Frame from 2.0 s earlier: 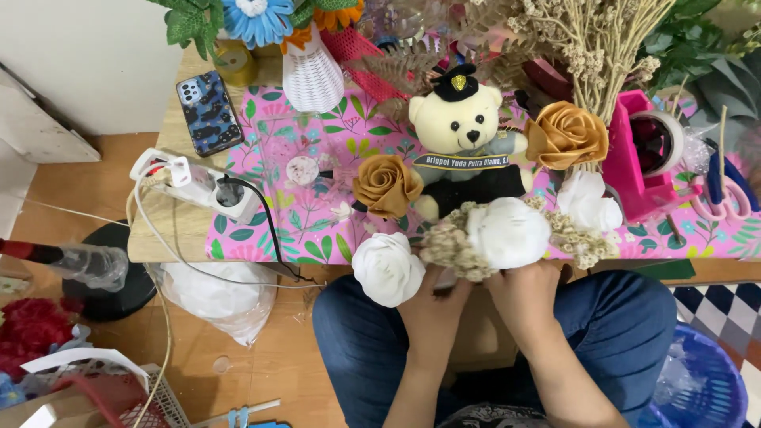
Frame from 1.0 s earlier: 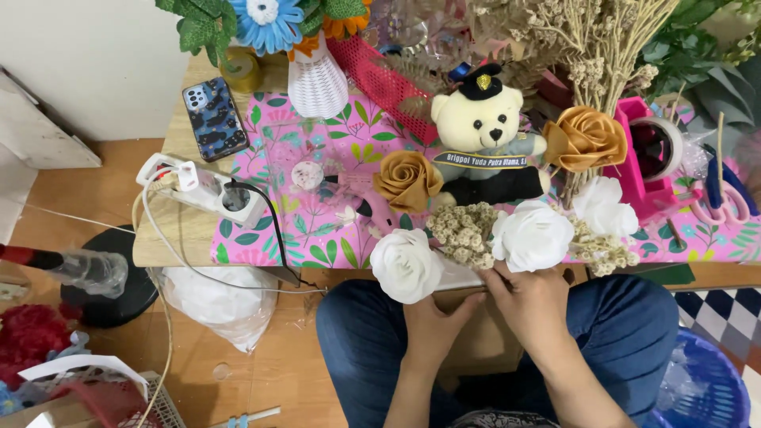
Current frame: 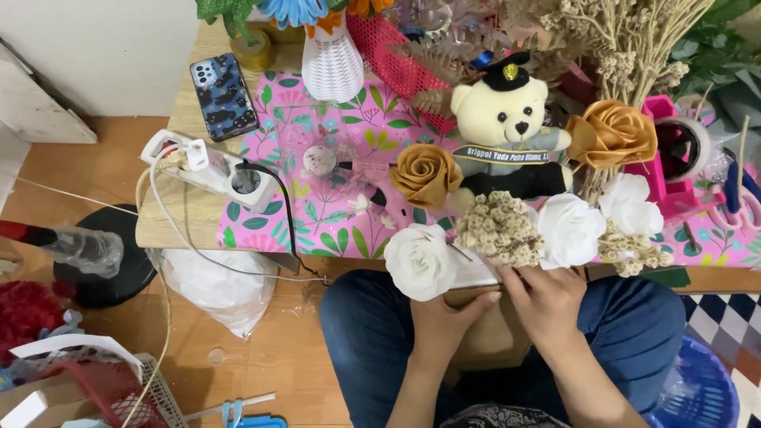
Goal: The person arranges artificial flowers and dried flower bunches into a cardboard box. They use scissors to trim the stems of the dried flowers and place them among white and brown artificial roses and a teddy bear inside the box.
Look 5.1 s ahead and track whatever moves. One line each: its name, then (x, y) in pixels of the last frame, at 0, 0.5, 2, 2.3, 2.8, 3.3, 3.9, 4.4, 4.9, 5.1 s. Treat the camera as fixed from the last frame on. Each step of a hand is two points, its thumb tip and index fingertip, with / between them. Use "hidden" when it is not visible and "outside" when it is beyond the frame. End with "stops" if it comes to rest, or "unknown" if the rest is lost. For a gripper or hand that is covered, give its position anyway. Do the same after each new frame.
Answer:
cardboard box holding a teddy bear and flower arrangement: (490, 311) (487, 312) (485, 314) (483, 312) (481, 308) (488, 309) (484, 309) (476, 305) (489, 291) (509, 291)
large white artificial rose: (567, 231) (559, 234) (544, 232) (530, 248) (510, 241) (506, 218) stops
left hand: (495, 293)/(459, 250) (492, 294)/(448, 247) (490, 293)/(433, 241) (487, 292)/(429, 244) (477, 296)/(430, 256) (471, 289)/(441, 254) (472, 288)/(442, 258) (413, 295)/(388, 279) (463, 282)/(419, 234) (483, 289)/(448, 243)
right hand: (496, 258)/(512, 280) (487, 262)/(498, 257) (509, 255)/(523, 229) (510, 265)/(517, 239) (509, 260)/(512, 251) (538, 264)/(545, 265) (517, 254)/(538, 278) (593, 275)/(578, 302) (661, 113)/(658, 110) (645, 93)/(652, 91)

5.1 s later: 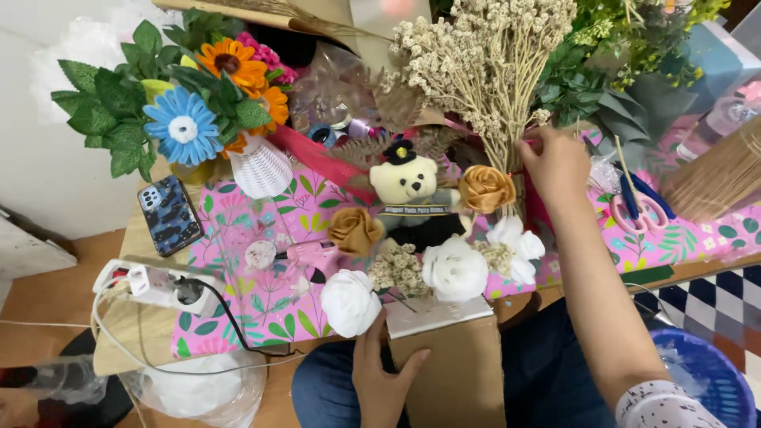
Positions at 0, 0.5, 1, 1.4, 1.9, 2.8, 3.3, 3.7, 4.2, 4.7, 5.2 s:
cardboard box holding a teddy bear and flower arrangement: (442, 347) (427, 343) (424, 350) stops
large branching dried flower sprig: hidden hidden hidden (475, 86) (514, 32) (610, 75) (588, 85) stops
small dried flower sprig: hidden hidden hidden hidden hidden (416, 85) (419, 90) outside (638, 71) (589, 208) (558, 182)
left hand: (422, 350)/(382, 311) (406, 357)/(366, 321) unknown
right hand: (519, 144)/(525, 140) (489, 159)/(504, 145) (500, 142)/(502, 136) (472, 112)/(476, 112) (509, 54)/(509, 55) (616, 92)/(613, 105) (466, 134)/(491, 139) (478, 77)/(480, 94) (587, 167)/(587, 183) (577, 291)/(578, 294) (581, 221)/(581, 205)

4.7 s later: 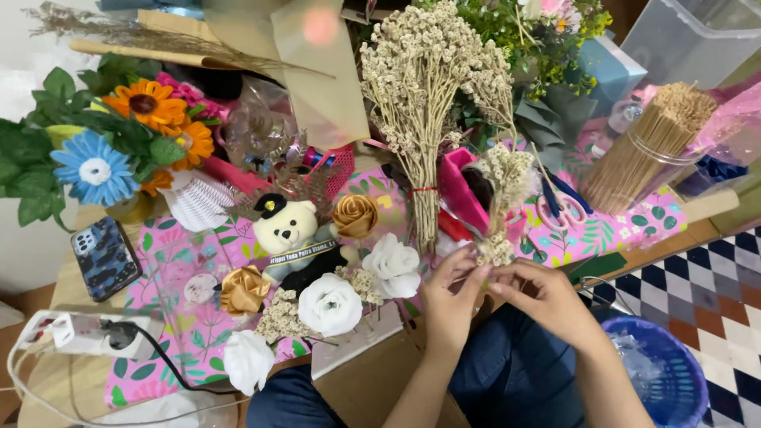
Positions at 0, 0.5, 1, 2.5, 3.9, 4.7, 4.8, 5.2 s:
large branching dried flower sprig: (495, 97) (495, 97) (495, 97) (511, 101) (502, 168) (513, 161) (513, 164) (522, 163)
small dried flower sprig: (502, 208) (475, 188) (476, 180) hidden (531, 112) stops
left hand: (484, 269)/(475, 247) (484, 251)/(478, 238) (480, 243)/(477, 229) (516, 238)/(521, 221) (492, 212)/(488, 214) stops
right hand: (496, 286)/(498, 288) (492, 220)/(492, 206) (504, 191)/(504, 166) (525, 127)/(528, 128) (508, 204)/(500, 201) (508, 199)/(512, 196) (507, 198)/(513, 196) (550, 189)/(530, 184)

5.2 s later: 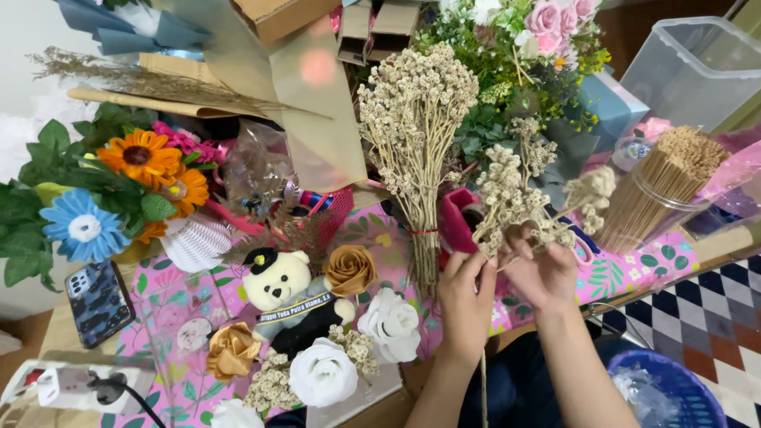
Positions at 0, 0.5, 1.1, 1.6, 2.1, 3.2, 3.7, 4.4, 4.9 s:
large branching dried flower sprig: (523, 219) (512, 218) (495, 192) (489, 208) (475, 204) (499, 258) (514, 350) (498, 355) (493, 355)
left hand: (490, 263)/(489, 262) (484, 259)/(483, 259) (477, 245)/(474, 252) (475, 242)/(476, 249) (461, 242)/(459, 249) (488, 299)/(487, 308) (478, 399)/(480, 401) (470, 414)/(469, 411) (462, 403)/(455, 403)
right hand: (553, 247)/(532, 240) (552, 222)/(524, 213) (495, 251)/(499, 225) (489, 245)/(494, 242) (522, 262)/(528, 231) (512, 322)/(504, 304) (498, 389)/(498, 378) (486, 384)/(486, 385) (482, 372)/(484, 404)

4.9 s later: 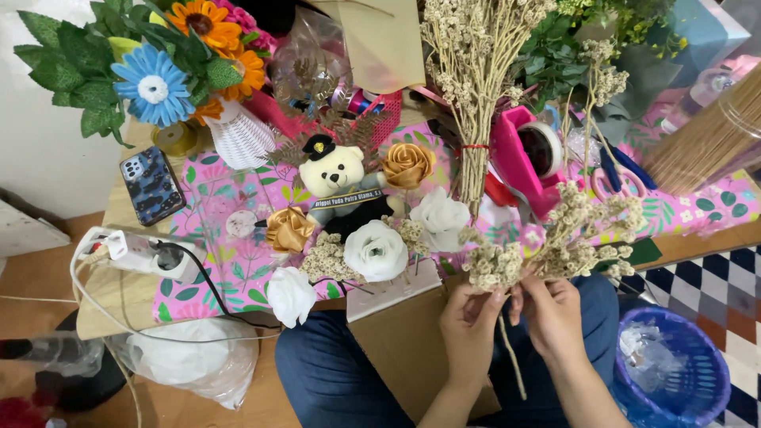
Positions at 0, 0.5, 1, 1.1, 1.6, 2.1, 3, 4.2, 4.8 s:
large branching dried flower sprig: (535, 254) (558, 279) (555, 266) (554, 266) (547, 285) (552, 256) (588, 123) (588, 125) (574, 161)
left hand: (499, 294)/(492, 293) (496, 292)/(495, 290) (498, 285)/(493, 287) (495, 286)/(490, 288) (483, 283)/(486, 288) (493, 263)/(501, 267) (550, 116)/(553, 119) (544, 137)/(541, 132) (521, 177)/(517, 180)
right hand: (521, 271)/(518, 299) (515, 293)/(521, 290) (527, 288)/(547, 313) (520, 292)/(527, 287) (547, 304)/(540, 303) (572, 257)/(566, 250) (631, 128)/(627, 121) (574, 163)/(569, 167) (563, 186)/(578, 190)

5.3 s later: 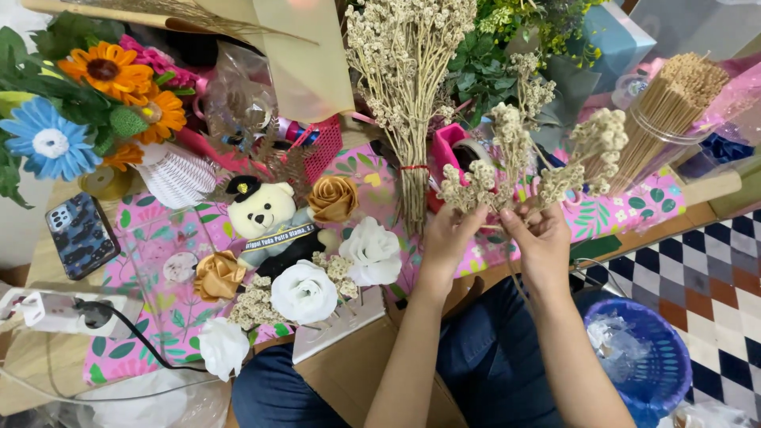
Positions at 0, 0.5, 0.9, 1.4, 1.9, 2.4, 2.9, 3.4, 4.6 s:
large branching dried flower sprig: (523, 181) (516, 189) (510, 187) (508, 184) (484, 170) (477, 159) (650, 272) (673, 329) (728, 251)
left hand: (490, 206)/(479, 204) (464, 206)/(478, 210) (474, 203)/(462, 198) (474, 214)/(457, 194) (452, 190)/(442, 178) (450, 170)/(428, 164) (628, 269)/(609, 266) (606, 311)/(598, 311) (645, 255)/(645, 254)
right hand: (505, 211)/(524, 210) (508, 219)/(524, 221) (525, 240)/(553, 235) (478, 209)/(488, 208) (465, 184)/(472, 183) (491, 204)/(493, 191) (643, 319)/(626, 323) (646, 369)/(657, 363) (671, 312)/(672, 305)

